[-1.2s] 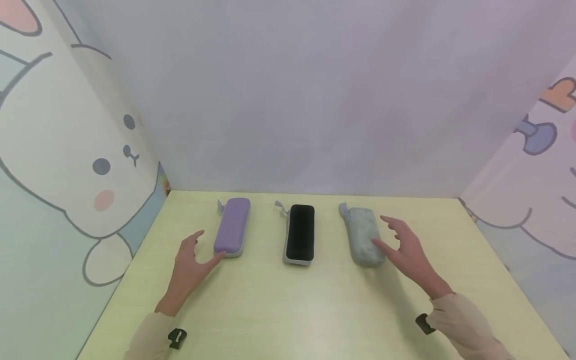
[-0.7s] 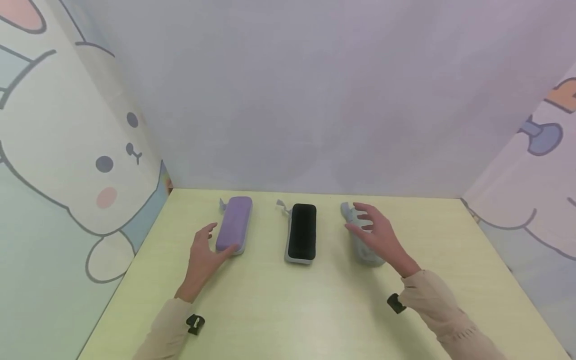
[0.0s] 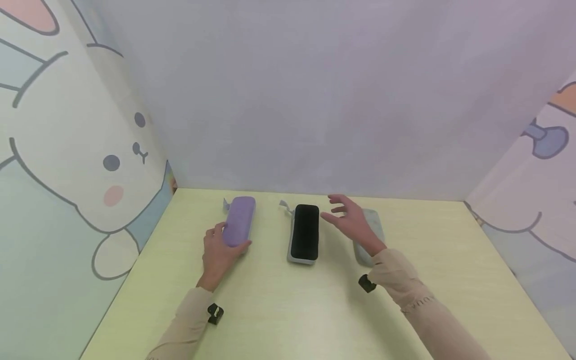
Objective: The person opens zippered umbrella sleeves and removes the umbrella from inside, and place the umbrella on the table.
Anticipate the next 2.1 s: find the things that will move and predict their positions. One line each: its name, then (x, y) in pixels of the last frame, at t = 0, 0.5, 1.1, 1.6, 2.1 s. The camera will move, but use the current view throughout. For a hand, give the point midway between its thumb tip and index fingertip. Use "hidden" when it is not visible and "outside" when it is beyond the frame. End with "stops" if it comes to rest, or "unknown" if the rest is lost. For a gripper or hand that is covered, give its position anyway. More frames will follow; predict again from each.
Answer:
right hand: (326, 207) (303, 200) (282, 197) (272, 197) (266, 196)

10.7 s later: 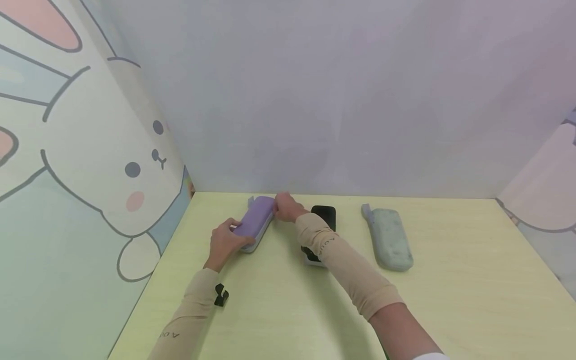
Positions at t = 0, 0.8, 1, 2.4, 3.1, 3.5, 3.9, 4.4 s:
right hand: (280, 213) (278, 214) (278, 215) (279, 215) (276, 218) (275, 219) (275, 222) (275, 225)

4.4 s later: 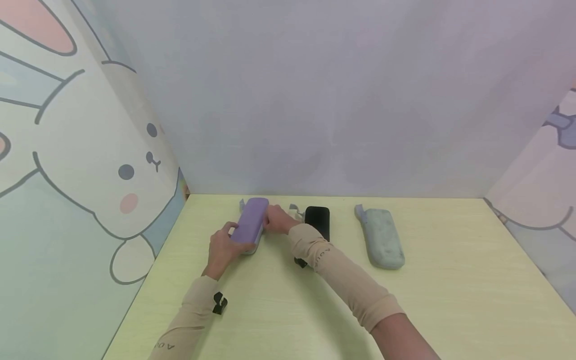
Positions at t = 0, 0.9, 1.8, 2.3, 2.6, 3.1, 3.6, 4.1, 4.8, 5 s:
right hand: (269, 226) (267, 231) (267, 237) (266, 239) (266, 240) (266, 244) (267, 245) stops

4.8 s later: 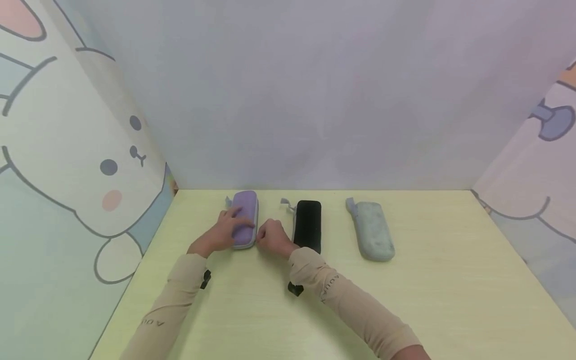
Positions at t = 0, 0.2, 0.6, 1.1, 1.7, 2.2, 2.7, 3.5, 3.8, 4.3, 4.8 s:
left hand: (240, 236) (242, 235) (239, 233) (238, 231) (239, 230) (240, 232) (242, 231) (243, 229) (243, 228) (230, 223) (221, 221)

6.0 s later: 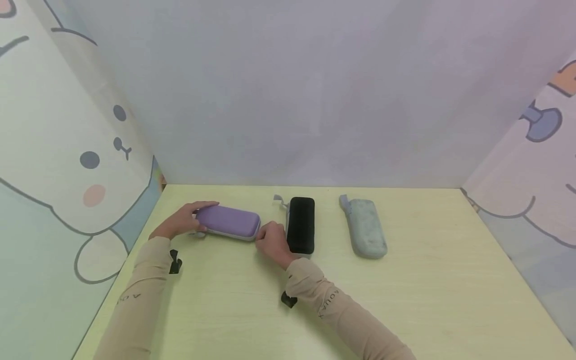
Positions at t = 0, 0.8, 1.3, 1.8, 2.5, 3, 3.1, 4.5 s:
right hand: (259, 244) (255, 246) (252, 246) (248, 245) (244, 248) (242, 246) (242, 246) (233, 247)

